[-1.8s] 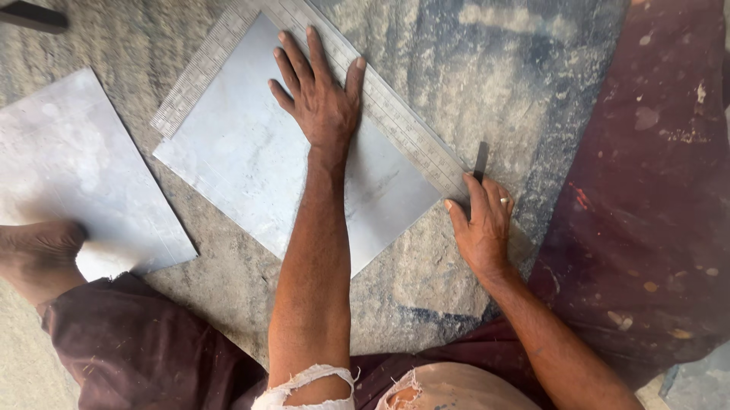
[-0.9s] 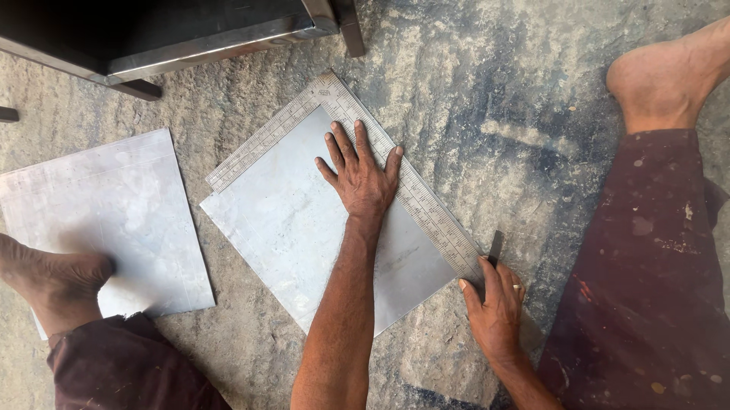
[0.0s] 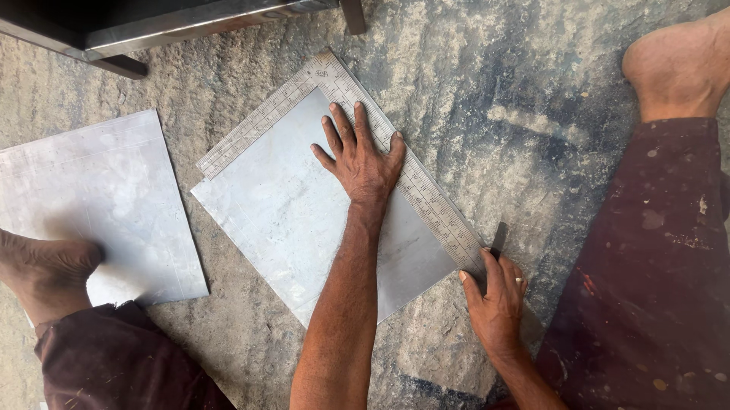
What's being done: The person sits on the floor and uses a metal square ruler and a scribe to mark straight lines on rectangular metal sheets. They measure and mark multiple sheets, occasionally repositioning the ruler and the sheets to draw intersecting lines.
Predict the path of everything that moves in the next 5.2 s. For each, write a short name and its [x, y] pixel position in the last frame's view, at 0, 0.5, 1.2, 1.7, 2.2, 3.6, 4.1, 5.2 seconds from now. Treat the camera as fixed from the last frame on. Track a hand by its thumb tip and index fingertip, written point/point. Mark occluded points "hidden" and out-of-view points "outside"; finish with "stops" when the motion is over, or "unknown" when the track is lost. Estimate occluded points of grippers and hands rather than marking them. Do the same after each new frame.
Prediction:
L-shaped metal square ruler: [411, 171] [425, 197] [430, 211] [433, 220] [410, 206] [391, 218] [405, 232] [396, 214]
flat dark metal scribe: [498, 241] [513, 262] [518, 272] [518, 280] [481, 211] hidden hidden [480, 282]
left hand: [397, 139]/[357, 107] [409, 158]/[372, 124] [411, 167]/[374, 137] [426, 215]/[373, 141] [414, 218]/[357, 140] [392, 220]/[344, 152] [404, 229]/[352, 161] [388, 183]/[348, 153]
right hand: [461, 278]/[483, 255] [479, 296]/[500, 273] [485, 307]/[506, 283] [485, 315]/[506, 291] [491, 236]/[491, 217] [347, 143]/[336, 116] [513, 351]/[496, 319] [452, 320]/[470, 291]

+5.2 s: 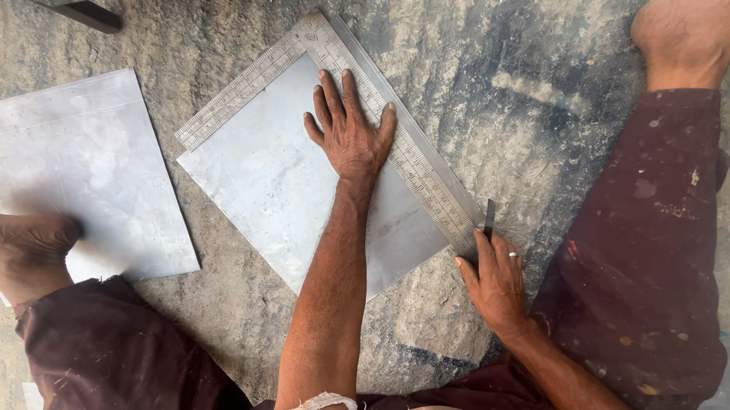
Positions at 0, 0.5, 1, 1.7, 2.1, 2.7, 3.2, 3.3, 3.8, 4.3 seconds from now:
L-shaped metal square ruler: [399, 146] [400, 144] [400, 143] [409, 158] [407, 157] [403, 146] [399, 138] [399, 140] [401, 140] [410, 152]
flat dark metal scribe: [489, 221] [488, 216] [490, 215] [499, 220] [499, 218] [496, 212] [489, 206] [489, 207] [490, 208] [499, 218]

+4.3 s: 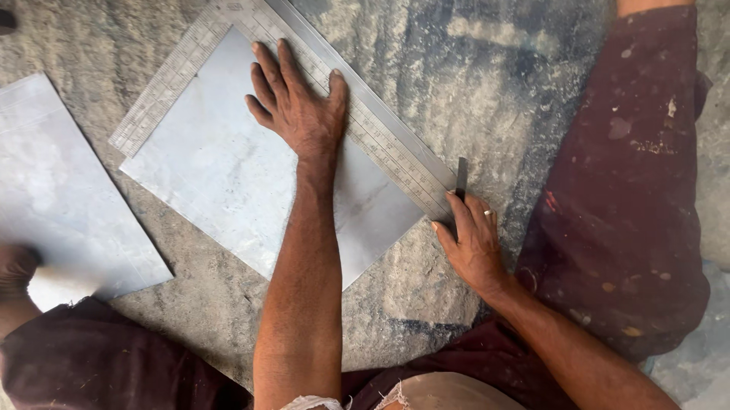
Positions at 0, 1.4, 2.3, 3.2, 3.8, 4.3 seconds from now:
L-shaped metal square ruler: [359, 123] [355, 138] [326, 131] [331, 133] [361, 127] [332, 129]
flat dark metal scribe: [461, 179] [459, 187] [251, 9] [390, 116] [472, 179] [449, 196]
left hand: [335, 80]/[279, 41] [356, 138]/[277, 54] [328, 136]/[251, 54] [335, 139]/[256, 57] [348, 86]/[283, 50] [315, 90]/[259, 59]
right hand: [435, 228]/[450, 195] [433, 238]/[449, 203] [273, 36]/outside [379, 144]/[361, 111] [482, 215]/[476, 185] [422, 246]/[437, 210]

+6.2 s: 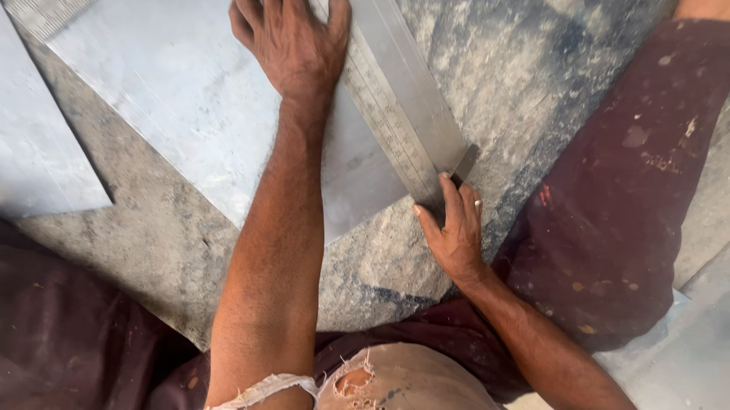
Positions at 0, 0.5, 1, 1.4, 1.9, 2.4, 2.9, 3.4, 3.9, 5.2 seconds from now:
L-shaped metal square ruler: [365, 82] [369, 79] [366, 75] [359, 54] [361, 60] [362, 62] [359, 62] [361, 64] [358, 61] [366, 76]
flat dark metal scribe: [464, 166] [471, 161] [469, 159] [465, 152] [465, 151] [464, 152] [462, 151] [462, 151] [462, 155] [474, 165]

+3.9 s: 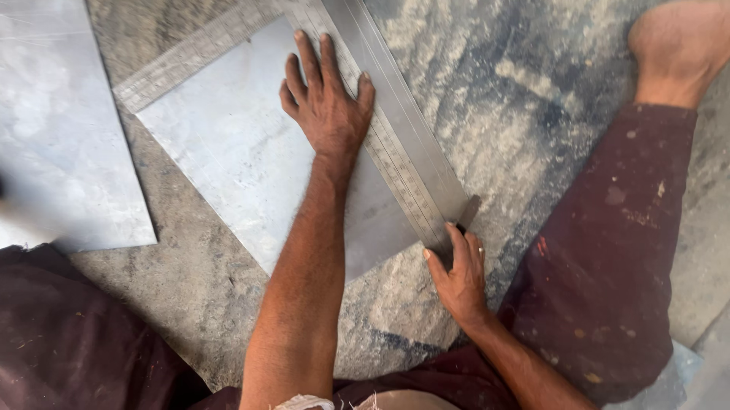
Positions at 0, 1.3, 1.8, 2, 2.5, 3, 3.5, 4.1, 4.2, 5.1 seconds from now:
L-shaped metal square ruler: [380, 137] [386, 149] [374, 150] [373, 143] [359, 135] [361, 139] [373, 146] [377, 161] [376, 171] [355, 229]
flat dark metal scribe: [468, 214] [478, 223] [470, 155] [414, 60] [432, 139] [446, 203] [458, 255] [501, 286] [499, 296] [502, 348]
rectangular metal sheet: [308, 148] [308, 148] [308, 148] [308, 148] [308, 148] [308, 148] [308, 148] [331, 170] [330, 171] [356, 169]
left hand: [363, 81]/[322, 38] [376, 141]/[337, 65] [366, 140]/[320, 47] [368, 142]/[316, 40] [357, 137]/[307, 36] [359, 144]/[311, 45] [371, 149]/[318, 48] [319, 355]/[264, 343] [319, 365]/[265, 352] [377, 396]/[319, 368]
right hand: [427, 255]/[449, 225] [436, 266]/[458, 235] [475, 187]/[484, 160] [417, 82]/[418, 75] [320, 27]/outside [317, 36]/outside [476, 286]/[474, 253] [461, 332]/[492, 296] [454, 343]/[487, 304] [459, 388]/[490, 349]

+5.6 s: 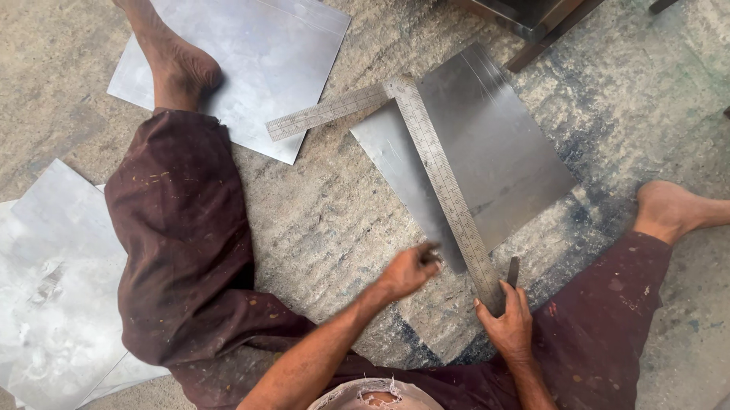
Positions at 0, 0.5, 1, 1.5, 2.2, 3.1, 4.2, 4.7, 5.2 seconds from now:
L-shaped metal square ruler: [436, 165] [414, 168] [407, 157] [409, 158] [417, 158] [418, 154] [416, 149] stops
flat dark metal scribe: [513, 272] [501, 247] [479, 223] [486, 222] [492, 227] [491, 220] [486, 212] stops
left hand: [436, 267]/[439, 242] [348, 135]/[333, 117] [358, 121]/[354, 103] [357, 121]/[360, 104] [371, 120]/[375, 106] [366, 118]/[374, 102] [365, 113]/[365, 94] stops
right hand: [476, 302]/[502, 280] [475, 282]/[495, 257] [456, 249]/[471, 228] [462, 243]/[475, 225] [467, 252]/[482, 232] [467, 243]/[480, 225] [463, 234]/[475, 219] stops

